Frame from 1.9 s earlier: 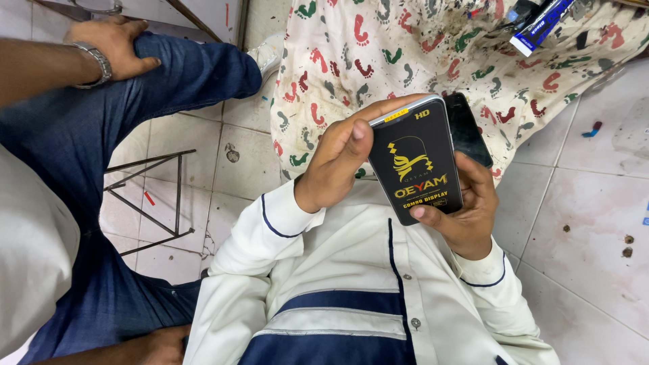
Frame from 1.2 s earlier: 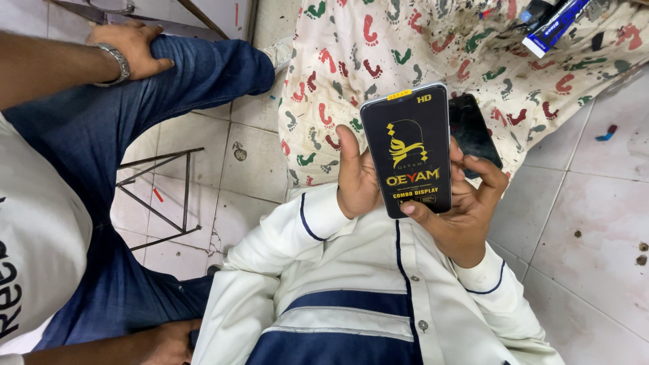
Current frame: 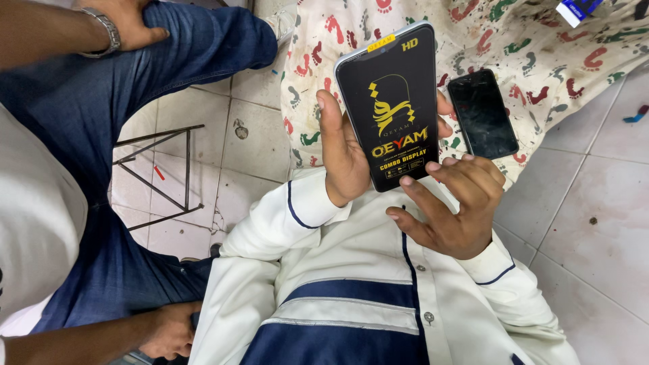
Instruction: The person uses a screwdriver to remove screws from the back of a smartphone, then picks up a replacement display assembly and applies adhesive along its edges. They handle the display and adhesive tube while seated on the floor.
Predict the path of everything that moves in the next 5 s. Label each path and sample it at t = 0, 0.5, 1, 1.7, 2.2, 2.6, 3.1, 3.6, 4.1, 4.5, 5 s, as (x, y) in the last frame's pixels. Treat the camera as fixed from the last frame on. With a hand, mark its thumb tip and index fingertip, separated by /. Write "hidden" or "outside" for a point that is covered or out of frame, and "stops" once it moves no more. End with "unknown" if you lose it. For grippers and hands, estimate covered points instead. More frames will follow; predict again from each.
white smartphone body: (392, 107) (380, 102) (387, 105) (388, 107) (393, 109) (405, 119) (412, 128) (404, 134) (400, 132) (396, 115) (407, 128)
black replacement display with yellow logo: (392, 109) (380, 104) (387, 107) (388, 109) (393, 112) (406, 122) (411, 131) (404, 137) (400, 134) (396, 117) (407, 130)
left hand: (309, 95)/(422, 101) (299, 85)/(413, 83) (310, 84)/(419, 91) (312, 85)/(421, 86) (322, 90)/(428, 91) (332, 107)/(436, 109) (339, 95)/(450, 106) (334, 98)/(448, 122) (335, 83)/(446, 106) (330, 61)/(445, 79) (342, 70)/(456, 88)
right hand: (386, 210)/(404, 182) (390, 202)/(409, 182) (389, 207)/(411, 185) (388, 207)/(407, 184) (384, 206)/(409, 174) (376, 202)/(399, 161) (373, 198)/(398, 158) (368, 199)/(389, 158) (387, 212)/(412, 180) (403, 227)/(419, 202) (424, 213)/(461, 171)

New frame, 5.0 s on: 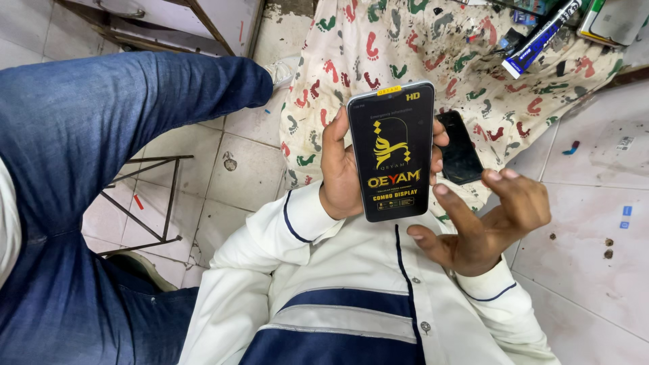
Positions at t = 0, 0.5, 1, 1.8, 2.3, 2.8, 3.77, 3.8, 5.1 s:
white smartphone body: (391, 152) (397, 159) (398, 158) (399, 159) (406, 162) (396, 152) (378, 133) (379, 132) (415, 116)
black replacement display with yellow logo: (391, 154) (397, 162) (398, 161) (399, 162) (405, 165) (396, 155) (379, 135) (379, 134) hidden
left hand: (336, 103)/(430, 120) (344, 113)/(431, 130) (346, 112)/(434, 131) (346, 111)/(436, 135) (354, 116)/(436, 136) (337, 117)/(431, 128) (316, 89)/(416, 105) (316, 88)/(417, 105) (388, 98)/(405, 76)
right hand: (408, 228)/(438, 190) (410, 206)/(452, 162) (410, 210)/(455, 170) (426, 228)/(464, 188) (425, 206)/(454, 150) (357, 236)/(379, 189) (411, 242)/(427, 215) (410, 241)/(426, 214) (417, 166)/(421, 119)

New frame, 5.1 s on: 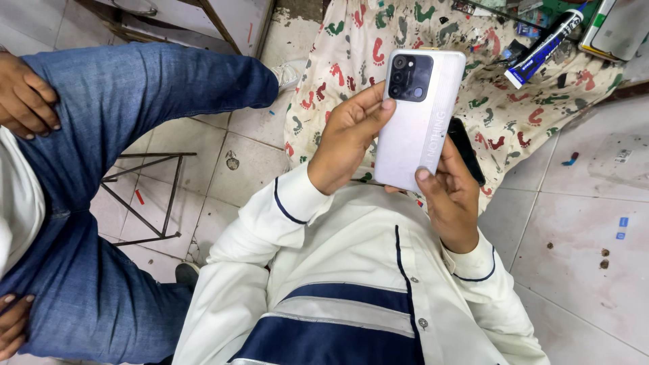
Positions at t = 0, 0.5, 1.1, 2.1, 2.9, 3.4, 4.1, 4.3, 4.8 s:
white smartphone body: (418, 122) (424, 108) (432, 107) (387, 144) (390, 142) (381, 144) (420, 191) (416, 190) (404, 169)
black replacement display with yellow logo: hidden hidden hidden (386, 144) (380, 144) (377, 144) (419, 197) (413, 196) (400, 209)
left hand: (392, 103)/(410, 82) (384, 87)/(410, 70) (394, 84)/(417, 64) (333, 82)/(420, 128) (345, 97)/(430, 107) (382, 117)/(378, 108) (388, 177)/(437, 177) (390, 184)/(435, 176) (412, 177)/(424, 146)
right hand: (419, 171)/(424, 125) (432, 158)/(429, 114) (432, 161)/(441, 112) (418, 213)/(437, 194) (384, 202)/(379, 187) (389, 207)/(405, 168) (447, 188)/(474, 171) (437, 185)/(455, 178) (428, 200)/(443, 197)

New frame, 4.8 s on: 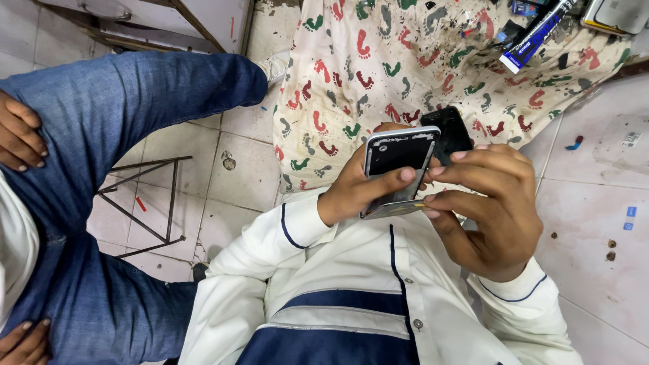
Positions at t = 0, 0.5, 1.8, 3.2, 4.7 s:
white smartphone body: (399, 165) (381, 159) (380, 167) (392, 177) (374, 161)
black replacement display with yellow logo: (396, 209) (379, 181) (358, 183) (368, 207) (357, 197)
blue and black adhesive tube: (537, 35) (535, 39) (521, 95) (503, 184) (467, 217)
left hand: (407, 175)/(419, 139) (364, 145)/(414, 134) (319, 133)/(404, 127) (348, 153)/(424, 143) (354, 136)/(407, 119)
right hand: (424, 200)/(438, 197) (538, 73)/(528, 24) (506, 105)/(520, 87) (539, 213)/(534, 182) (480, 223)/(497, 217)

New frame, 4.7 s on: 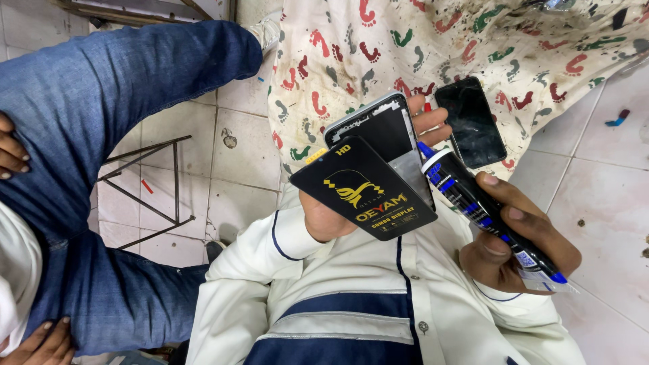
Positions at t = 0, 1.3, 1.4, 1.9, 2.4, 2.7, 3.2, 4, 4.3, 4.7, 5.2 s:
white smartphone body: (383, 150) (323, 125) (318, 128) (305, 122) (304, 108) (321, 116) (339, 123) (354, 133) (354, 133) (353, 131) (339, 128)
black replacement display with yellow logo: (365, 191) (312, 170) (310, 172) (304, 165) (303, 104) (332, 101) (356, 107) (380, 117) (380, 117) (379, 115) (366, 107)
blue and black adhesive tube: (489, 215) (481, 235) (477, 237) (444, 249) (483, 221) (497, 171) (412, 143) (393, 139) (391, 140) (385, 144) (386, 157)
left hand: (359, 125)/(421, 97) (256, 125)/(329, 64) (260, 128)/(322, 70) (238, 128)/(288, 74) (245, 94)/(291, 52) (289, 77)/(332, 66) (299, 78)/(358, 68) (295, 103)/(359, 93) (298, 102)/(362, 97) (296, 103)/(356, 85) (281, 100)/(343, 76)
right hand: (501, 214)/(520, 206) (485, 244)/(506, 222) (479, 247)/(496, 225) (444, 255)/(453, 235) (511, 222)/(501, 200) (533, 175)/(517, 159) (425, 155)/(427, 132) (407, 158)/(413, 130) (405, 159)/(412, 126) (399, 165)/(406, 131) (398, 171)/(402, 144)

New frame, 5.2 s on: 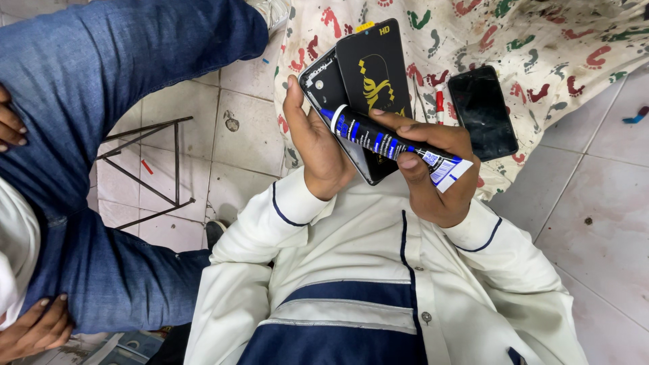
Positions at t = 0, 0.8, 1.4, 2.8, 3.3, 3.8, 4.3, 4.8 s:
white smartphone body: (347, 114) (329, 99) (320, 93) (316, 101) (332, 112) (330, 121) (361, 175) (380, 166)
black replacement display with yellow logo: (376, 93) (361, 82) (349, 78) (341, 93) (343, 110) (341, 127) (381, 180) (424, 191)
blue and black adhesive tube: (396, 146) (402, 184) (402, 193) hidden hidden hidden hidden hidden
left hand: (288, 83)/(354, 59) (272, 70)/(346, 35) (258, 69)/(325, 39) (252, 69)/(326, 27) (244, 90)/(355, 71) (257, 129)/(337, 60) (364, 242)/(369, 95) (411, 222)/(426, 139)
right hand: (408, 160)/(413, 132) (402, 192)/(406, 170) (398, 206)/(403, 182) unknown

